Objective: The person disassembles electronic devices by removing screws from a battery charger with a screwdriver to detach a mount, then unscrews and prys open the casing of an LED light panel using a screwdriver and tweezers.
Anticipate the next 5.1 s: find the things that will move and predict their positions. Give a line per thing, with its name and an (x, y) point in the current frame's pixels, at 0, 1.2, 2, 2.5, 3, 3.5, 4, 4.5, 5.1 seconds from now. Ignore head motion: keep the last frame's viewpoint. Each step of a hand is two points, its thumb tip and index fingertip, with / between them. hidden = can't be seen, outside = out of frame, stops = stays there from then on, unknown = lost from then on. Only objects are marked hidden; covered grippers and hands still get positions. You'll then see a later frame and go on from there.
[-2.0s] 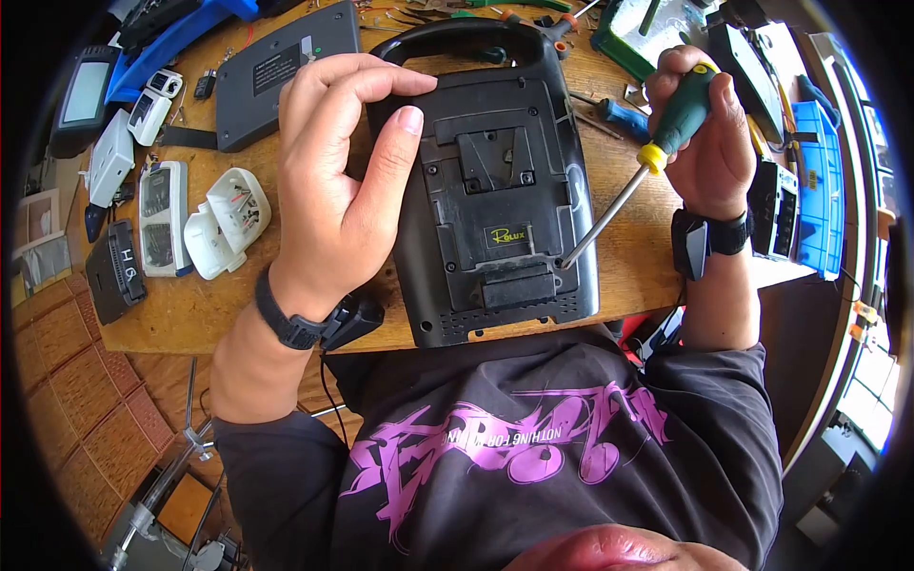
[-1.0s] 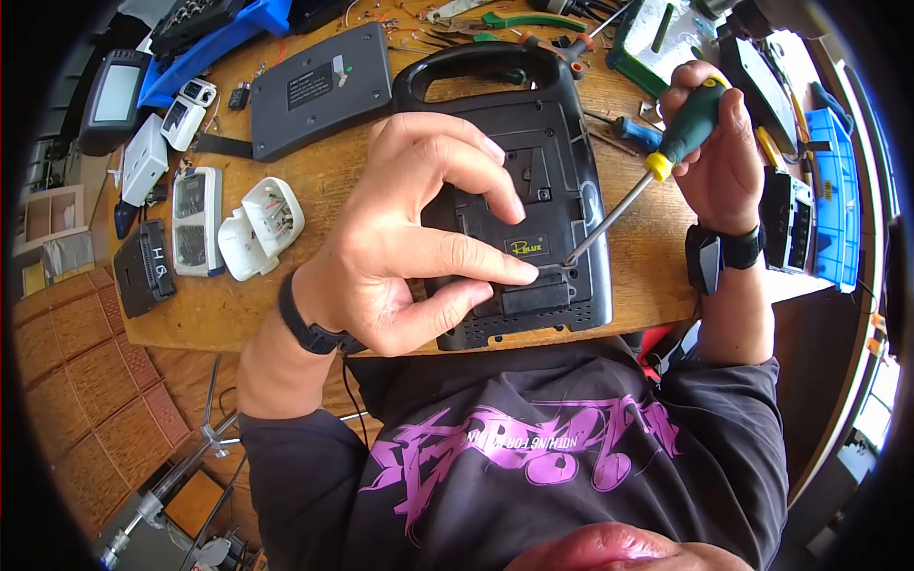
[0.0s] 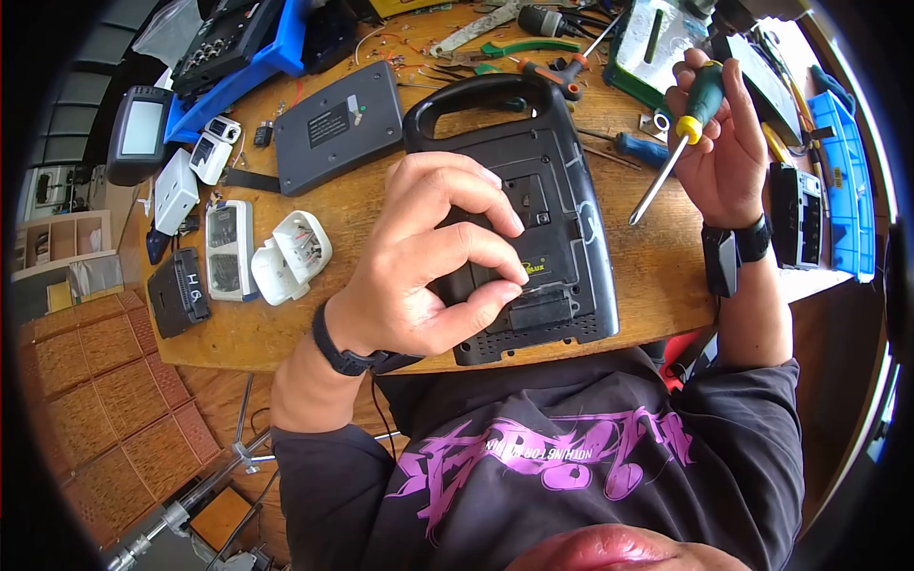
green and yellow screwdriver: (690, 128) (688, 134) (687, 123) (679, 117) (680, 117) (678, 116) (639, 64) (358, 179) (352, 193)
left hand: (494, 284)/(503, 273) (491, 293)/(508, 292) (497, 300)/(514, 300) (504, 305)/(514, 301) (507, 275)/(497, 275) (273, 206)/(268, 209) (268, 164)/(277, 171) (277, 170)/(277, 172) (290, 174)/(289, 176)
right hand: (738, 74)/(684, 50) (730, 74)/(675, 53) (718, 66)/(683, 62) (719, 66)/(671, 49) (723, 67)/(670, 48) (723, 68)/(670, 50) (727, 39)/outside (345, 132)/(343, 97) (339, 151)/(333, 118)

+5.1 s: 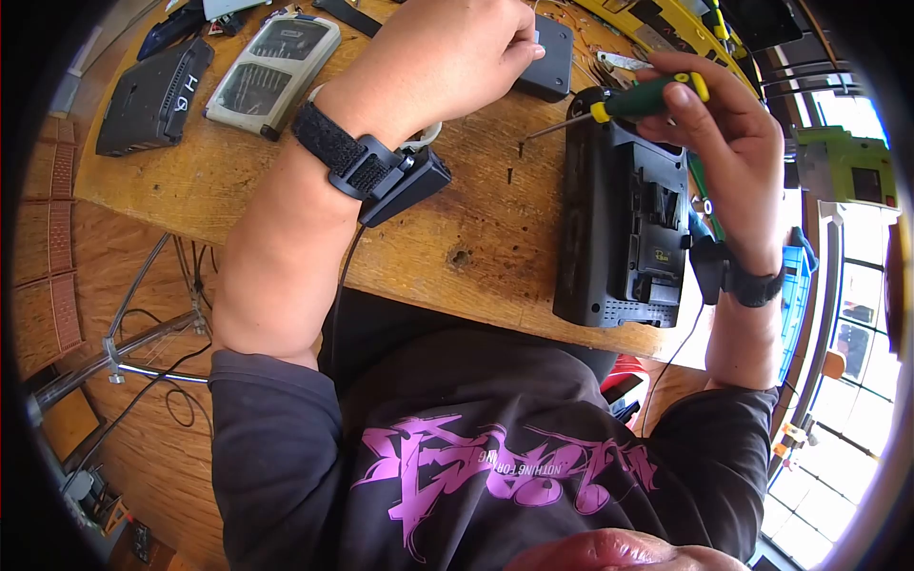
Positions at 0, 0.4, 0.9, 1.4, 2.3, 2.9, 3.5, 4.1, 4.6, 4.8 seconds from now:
green and yellow screwdriver: (608, 110) (591, 132) (587, 135) (577, 134) (572, 135) (565, 135) (575, 135) (565, 140) (558, 154) (556, 155)
left hand: (537, 42)/(517, 41) (542, 48)/(524, 44) (537, 50)/(523, 46) (539, 53)/(525, 49) (538, 56)/(521, 52) (536, 56)/(517, 52) (533, 56)/(515, 52) (532, 54)/(519, 46) stops
right hand: (674, 92)/(654, 62) (652, 111)/(630, 73) (649, 113)/(630, 76) (632, 113)/(616, 79) (628, 111)/(611, 78) (619, 111)/(602, 75) (636, 115)/(616, 74) (619, 133)/(602, 84) (626, 161)/(597, 93) (627, 163)/(598, 93)

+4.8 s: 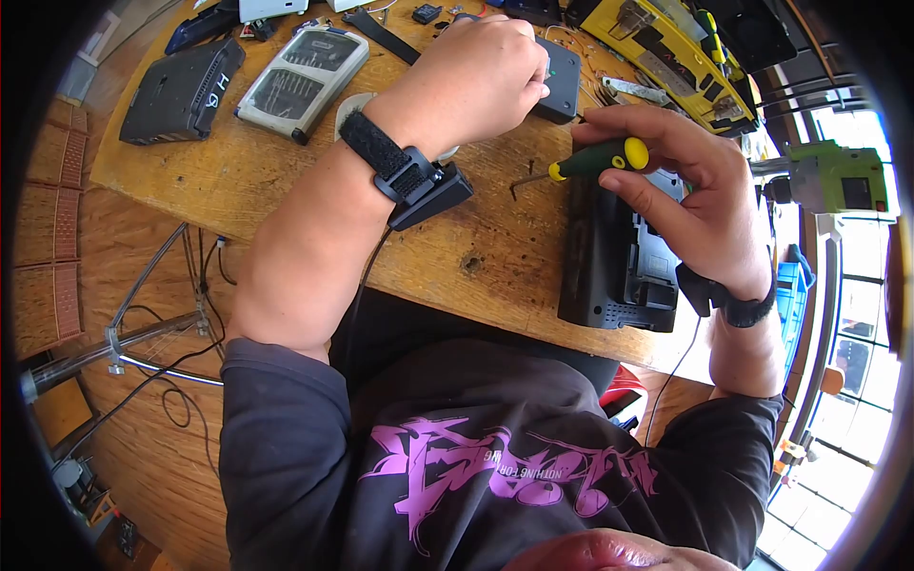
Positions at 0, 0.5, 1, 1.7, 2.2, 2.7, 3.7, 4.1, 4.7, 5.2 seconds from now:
green and yellow screwdriver: (564, 168) (564, 172) (710, 160) (718, 198) (717, 194) (731, 202) (736, 215) (731, 231) (778, 293) (777, 298)
small black screw: (513, 193) (513, 193) hidden hidden hidden hidden hidden hidden (689, 295) (680, 291)
left hand: (538, 80)/(528, 73) (539, 81)/(528, 74) (522, 169)/(524, 158) (560, 179)/(566, 169) (681, 264)/(705, 264) (695, 285)/(719, 289) (714, 254)/(725, 241) (700, 239)/(706, 231) (673, 247)/(698, 241) (671, 245)/(696, 239)
right hand: (625, 175)/(601, 115) (623, 178)/(603, 121) (776, 173)/(763, 138) (766, 210)/(758, 185) (764, 205)/(753, 186) (771, 212)/(758, 196) (780, 219)/(769, 199) (786, 234)/(778, 210) (836, 323)/(835, 236) (797, 329)/(822, 242)

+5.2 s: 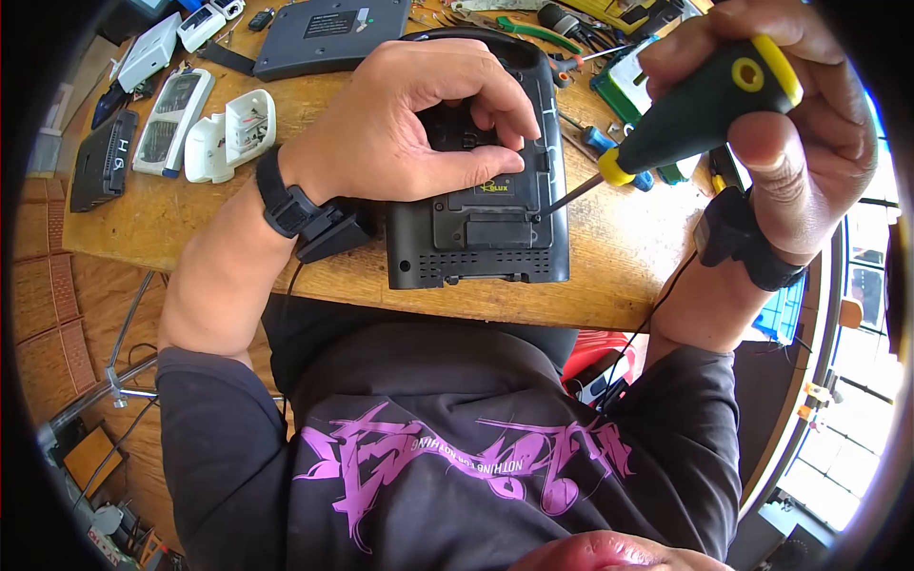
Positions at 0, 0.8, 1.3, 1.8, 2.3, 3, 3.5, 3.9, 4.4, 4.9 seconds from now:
green and yellow screwdriver: (628, 160) (621, 165) (606, 164) (611, 172) (591, 163) (592, 175) (600, 182) (608, 175) (606, 176) (615, 179)
small black screw: (538, 217) (533, 217) (528, 213) (525, 216) (507, 214) (509, 216) (511, 217) (516, 217) (513, 218) (522, 217)
right hand: (726, 238)/outside (734, 160)/(733, 42) (736, 196)/(693, 34) (742, 167)/(668, 39) (730, 164)/(632, 22) (720, 212)/(619, 9) (724, 247)/(646, 43) (711, 239)/(641, 43) (718, 190)/(663, 37) (704, 175)/(680, 65)

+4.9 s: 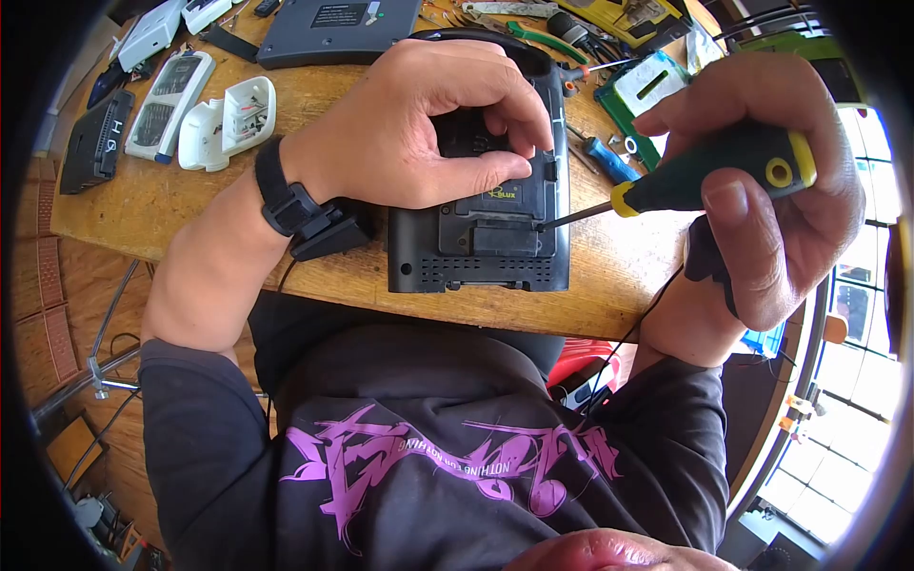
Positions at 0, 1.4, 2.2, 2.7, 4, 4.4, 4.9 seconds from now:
green and yellow screwdriver: (637, 196) (598, 195) (622, 81) (633, 29) outside (150, 63) (134, 116)
left hand: (513, 155)/(538, 142) (465, 45)/(473, 37) (482, 71)/(505, 55) (459, 9)/outside (478, 99)/(479, 64) (461, 105)/(471, 73) (435, 86)/(453, 52)
right hand: (726, 200)/(706, 89) (573, 234)/(567, 217) (579, 112)/(585, 96) (594, 31)/outside unknown

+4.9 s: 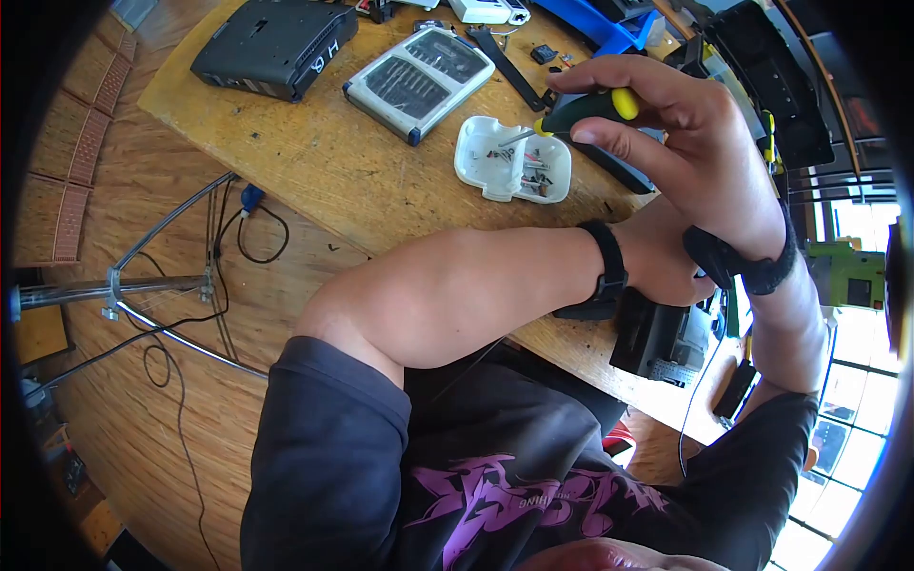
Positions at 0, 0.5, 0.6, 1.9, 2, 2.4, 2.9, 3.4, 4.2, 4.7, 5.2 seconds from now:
green and yellow screwdriver: (553, 123) (570, 133) (581, 131) (682, 137) (722, 154) (785, 268) (755, 287) (736, 287) (744, 285) stops
left hand: (716, 276)/(731, 265) (713, 280)/(726, 270) (713, 277)/(728, 265) (713, 281)/(721, 260) (715, 281)/(721, 263) (718, 282)/(731, 264) (711, 293)/(729, 262) (709, 291)/(722, 259) (707, 238)/(721, 241) (700, 236)/(724, 229) (697, 240)/(726, 221)
right hand: (597, 137)/(577, 82) (609, 141)/(595, 92) (623, 138)/(608, 94) (737, 144)/(726, 106) (781, 171)/(773, 134) (827, 293)/(824, 262) (791, 299)/(783, 278) (777, 287)/(763, 269) (780, 289)/(768, 271) stops

